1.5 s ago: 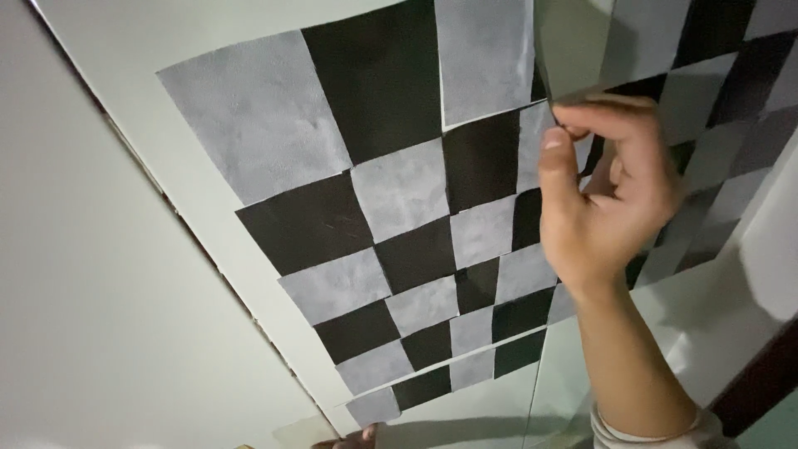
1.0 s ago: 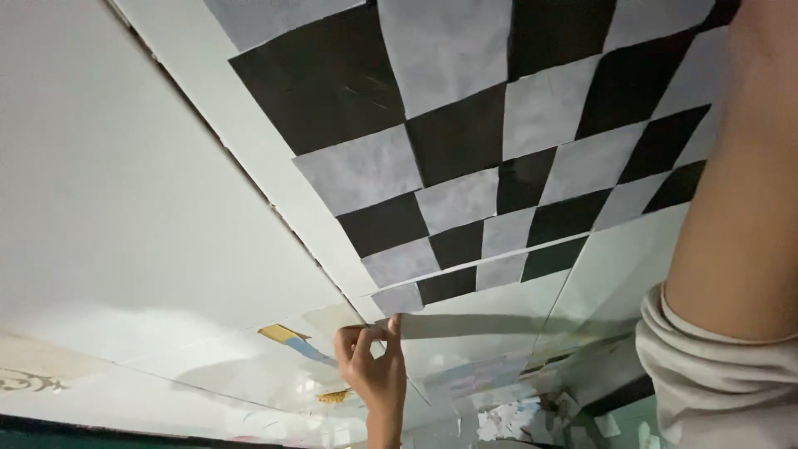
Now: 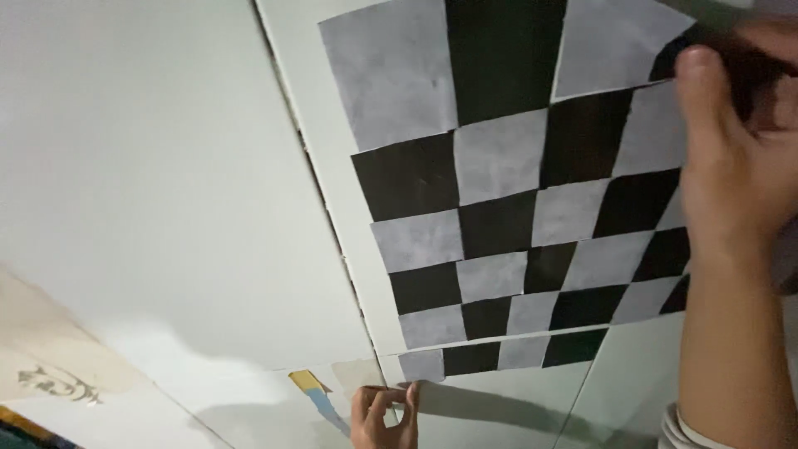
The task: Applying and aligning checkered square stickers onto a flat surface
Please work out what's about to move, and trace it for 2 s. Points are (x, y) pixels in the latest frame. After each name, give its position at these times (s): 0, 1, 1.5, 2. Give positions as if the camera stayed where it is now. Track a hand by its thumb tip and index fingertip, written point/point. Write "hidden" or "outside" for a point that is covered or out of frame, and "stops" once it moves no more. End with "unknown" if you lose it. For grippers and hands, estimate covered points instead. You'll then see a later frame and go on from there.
black square sticker: (701, 40) (693, 24) hidden hidden
left hand: (414, 384)/(405, 400) (473, 46)/outside (460, 42)/(418, 5) (431, 45)/(392, 26)
right hand: (694, 54)/(729, 33) outside/(716, 25) unknown

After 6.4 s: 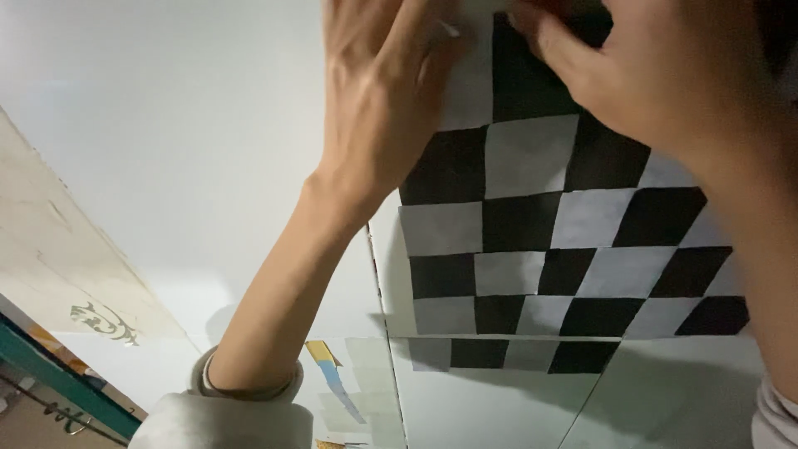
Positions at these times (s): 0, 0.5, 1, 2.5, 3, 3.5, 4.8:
gray square sticker: (454, 71) (454, 80) (430, 166) (601, 435) (576, 438) (581, 428) (572, 412)
left hand: (445, 21)/(445, 16) (405, 67)/(440, 77) (398, 199)/(418, 214) unknown

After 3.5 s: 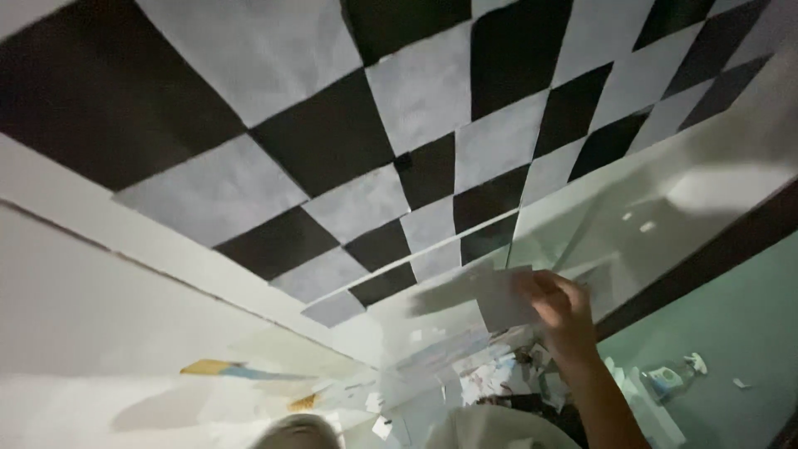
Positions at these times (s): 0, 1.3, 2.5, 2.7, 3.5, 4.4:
gray square sticker: (506, 299) (496, 286) (495, 284) (493, 284) (493, 280) (494, 277)
left hand: (361, 446)/(355, 425) (473, 275)/(473, 280) (466, 275)/(468, 286) (462, 281)/(467, 291) (478, 286)/(476, 292) (484, 284)/(481, 293)
right hand: (531, 275)/(524, 298) (508, 265)/(505, 269) (506, 261)/(509, 273) (526, 271)/(526, 274) (503, 262)/(510, 284) (514, 277)/(511, 275)

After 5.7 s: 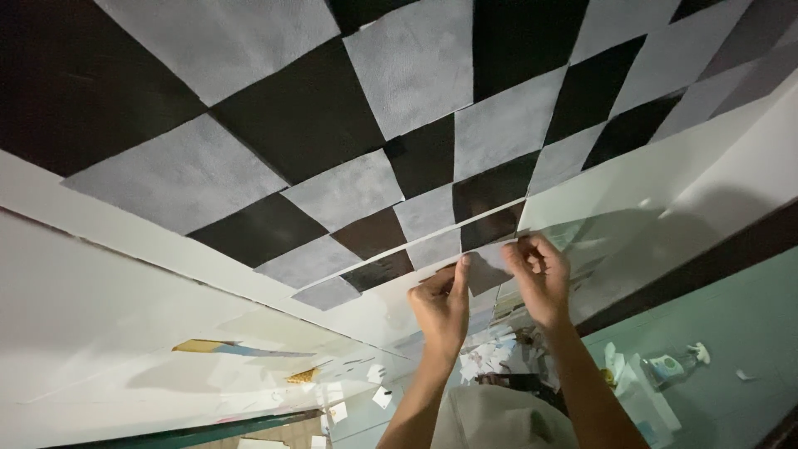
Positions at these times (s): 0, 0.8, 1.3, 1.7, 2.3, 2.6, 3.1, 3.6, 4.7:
gray square sticker: (489, 268) (488, 266) (485, 266) (488, 265) (488, 259) (486, 257) (493, 252) stops
left hand: (463, 261)/(470, 286) (461, 260)/(469, 282) (461, 258)/(472, 279) (460, 260)/(468, 281) (470, 264)/(468, 274) (466, 273)/(463, 283) (463, 288)/(462, 286) stops
right hand: (507, 248)/(512, 259) (504, 244)/(510, 255) (487, 247)/(513, 257) (498, 236)/(510, 253) (503, 256)/(506, 267) (502, 259)/(516, 264) (469, 271)/(476, 272) (585, 138)/(592, 117) outside

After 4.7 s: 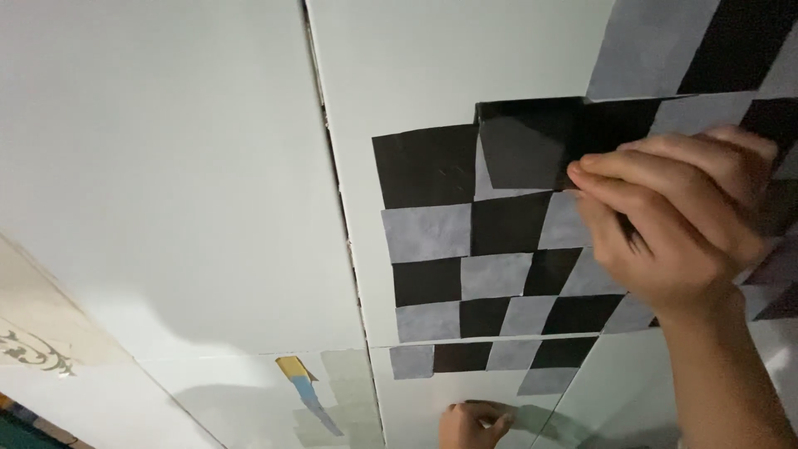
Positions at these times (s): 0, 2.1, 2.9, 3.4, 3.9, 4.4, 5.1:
black square sticker: (530, 147) hidden (511, 432) (502, 421) (499, 418) stops
left hand: (508, 416)/(500, 422) (530, 411)/(529, 410) (512, 403)/(513, 411) (500, 385)/(500, 398) (495, 381)/(496, 391) (491, 379)/(494, 387) (498, 376)/(499, 389)

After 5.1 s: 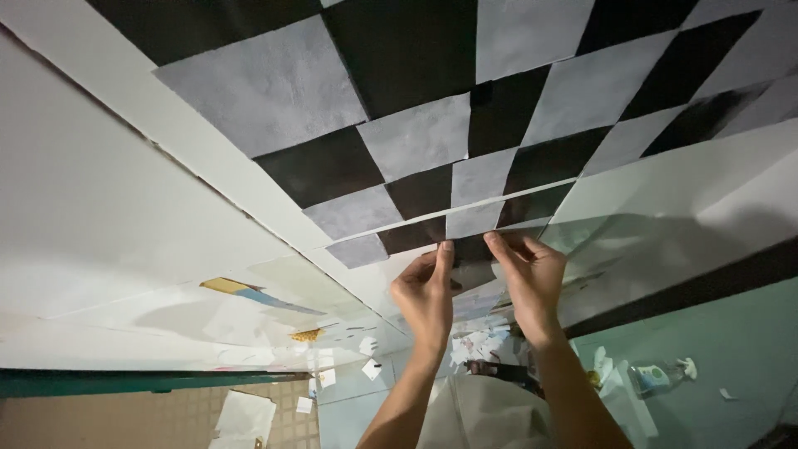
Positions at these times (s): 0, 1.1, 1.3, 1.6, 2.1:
black square sticker: (471, 261) (464, 254) (464, 254) (464, 258) (479, 279)
left hand: (452, 242)/(455, 253) (455, 263)/(454, 274) (454, 263)/(455, 279) (453, 270)/(458, 293) (469, 298)/(476, 325)
right hand: (488, 232)/(487, 238) (480, 261)/(485, 254) (483, 263)/(485, 257) (486, 272)/(488, 268) (502, 276)/(491, 266)

